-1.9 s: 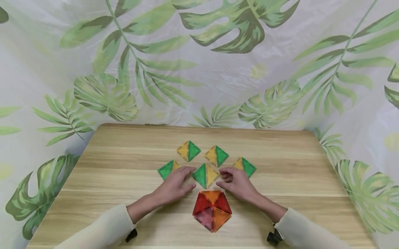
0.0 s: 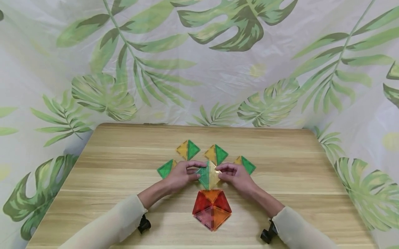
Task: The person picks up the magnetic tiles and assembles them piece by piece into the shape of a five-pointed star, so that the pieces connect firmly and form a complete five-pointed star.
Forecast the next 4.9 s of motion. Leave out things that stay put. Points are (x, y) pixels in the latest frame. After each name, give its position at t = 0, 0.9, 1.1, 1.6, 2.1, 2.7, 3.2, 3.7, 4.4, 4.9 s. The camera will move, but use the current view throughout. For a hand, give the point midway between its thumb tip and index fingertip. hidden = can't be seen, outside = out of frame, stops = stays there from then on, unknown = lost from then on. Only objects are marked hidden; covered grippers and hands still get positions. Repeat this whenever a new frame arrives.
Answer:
red and orange magnetic tile pentagon: (212, 209) (212, 209) (212, 209) (212, 209) (211, 212) (215, 199) (213, 196) stops
green and yellow magnetic triangle pair: (208, 176) (211, 186) (210, 187) (209, 189) (210, 190) (203, 188) (199, 190) stops
left hand: (196, 170) (197, 181) (196, 185) (197, 180) (206, 180) (192, 181) (186, 184) (192, 162) (199, 154) (203, 155)
right hand: (209, 173) (211, 182) (209, 184) (209, 189) (207, 206) (213, 195) (211, 188) (217, 163) (217, 153) (216, 154)

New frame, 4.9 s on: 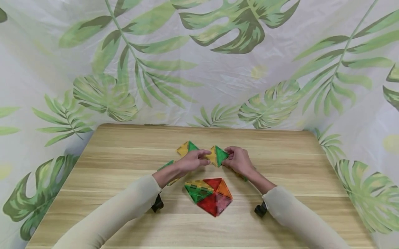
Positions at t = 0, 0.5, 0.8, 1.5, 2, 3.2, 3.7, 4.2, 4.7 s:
red and orange magnetic tile pentagon: (214, 196) (214, 196) (214, 196) (214, 196) (214, 196) (214, 196) (214, 197) (215, 195) (218, 188)
green and yellow magnetic triangle pair: (199, 190) (199, 190) (199, 190) (199, 190) (199, 190) (199, 190) (199, 190) (198, 196) (210, 200)
green and yellow magnetic triangle pair: (216, 156) (215, 156) (215, 158) (212, 161) (214, 170) (210, 176) (210, 178) (208, 179) (203, 183)
left hand: (204, 156) (201, 153) (202, 156) (199, 157) (200, 167) (198, 169) (207, 170) (200, 172) (191, 180)
right hand: (216, 155) (213, 156) (212, 156) (212, 160) (213, 168) (210, 174) (209, 189) (211, 192) (216, 184)

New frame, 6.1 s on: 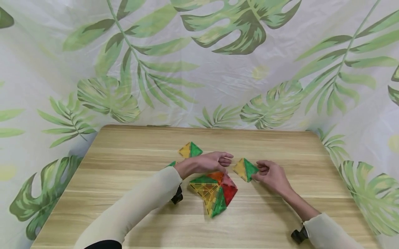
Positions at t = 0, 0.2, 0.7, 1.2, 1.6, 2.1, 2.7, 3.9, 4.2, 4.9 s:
red and orange magnetic tile pentagon: (222, 188) (222, 188) (222, 188) (222, 188) (222, 188) (222, 188) (222, 188) (222, 188) (223, 188) (224, 178)
green and yellow magnetic triangle pair: (215, 202) (215, 202) (215, 202) (215, 202) (215, 202) (215, 202) (215, 202) (215, 202) (215, 203) (232, 197)
green and yellow magnetic triangle pair: (204, 185) (204, 185) (204, 185) (204, 185) (204, 185) (204, 185) (204, 185) (204, 185) (204, 185) (212, 193)
green and yellow magnetic triangle pair: (246, 169) (246, 170) (244, 170) (242, 169) (237, 164) (225, 163) (218, 167) (215, 170) (215, 171) (210, 175)
left hand: (223, 163) (224, 165) (227, 165) (227, 164) (223, 160) (211, 158) (204, 164) (203, 158) (209, 161) (197, 168)
right hand: (246, 169) (244, 170) (241, 171) (238, 170) (236, 164) (225, 162) (216, 165) (216, 173) (210, 184) (220, 181)

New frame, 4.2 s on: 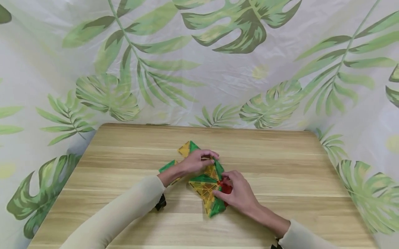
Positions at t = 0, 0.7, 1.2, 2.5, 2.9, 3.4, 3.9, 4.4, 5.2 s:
red and orange magnetic tile pentagon: (222, 187) (223, 177) (221, 176) stops
green and yellow magnetic triangle pair: (214, 202) (231, 196) (234, 186) stops
green and yellow magnetic triangle pair: (204, 183) (211, 191) (217, 194) stops
green and yellow magnetic triangle pair: (214, 170) (209, 173) (205, 181) stops
green and yellow magnetic triangle pair: (189, 149) (189, 149) (189, 149) (190, 150) (192, 151) (194, 152) (200, 150) (207, 155) (212, 162)
left hand: (209, 160) (196, 167) (190, 177) (176, 149) (178, 150) (181, 147) (186, 146) (194, 153) (199, 161)
right hand: (209, 183) (219, 180) (219, 179) (196, 148) (195, 148) (196, 149) (200, 147) (207, 151) (208, 158)

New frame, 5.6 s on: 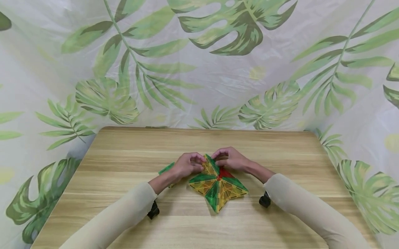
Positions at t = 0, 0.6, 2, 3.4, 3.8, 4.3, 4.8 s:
green and yellow magnetic triangle pair: (233, 187) (234, 188) (233, 169) stops
green and yellow magnetic triangle pair: (216, 196) (216, 196) (234, 189) stops
green and yellow magnetic triangle pair: (203, 183) (203, 183) (214, 191) (216, 189) stops
green and yellow magnetic triangle pair: (210, 166) (209, 165) (205, 175) stops
left hand: (197, 165) (201, 155) (188, 167) (158, 168) (159, 168) (159, 169) (156, 170)
right hand: (206, 161) (217, 175) (223, 166) (172, 178) stops

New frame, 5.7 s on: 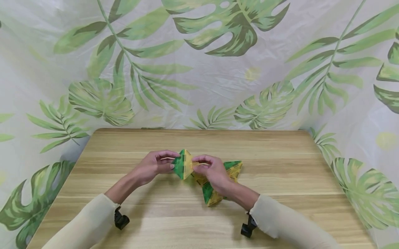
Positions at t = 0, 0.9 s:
green and yellow magnetic triangle pair: (183, 165) (212, 155)
left hand: (170, 161) (199, 153)
right hand: (185, 164) (211, 155)

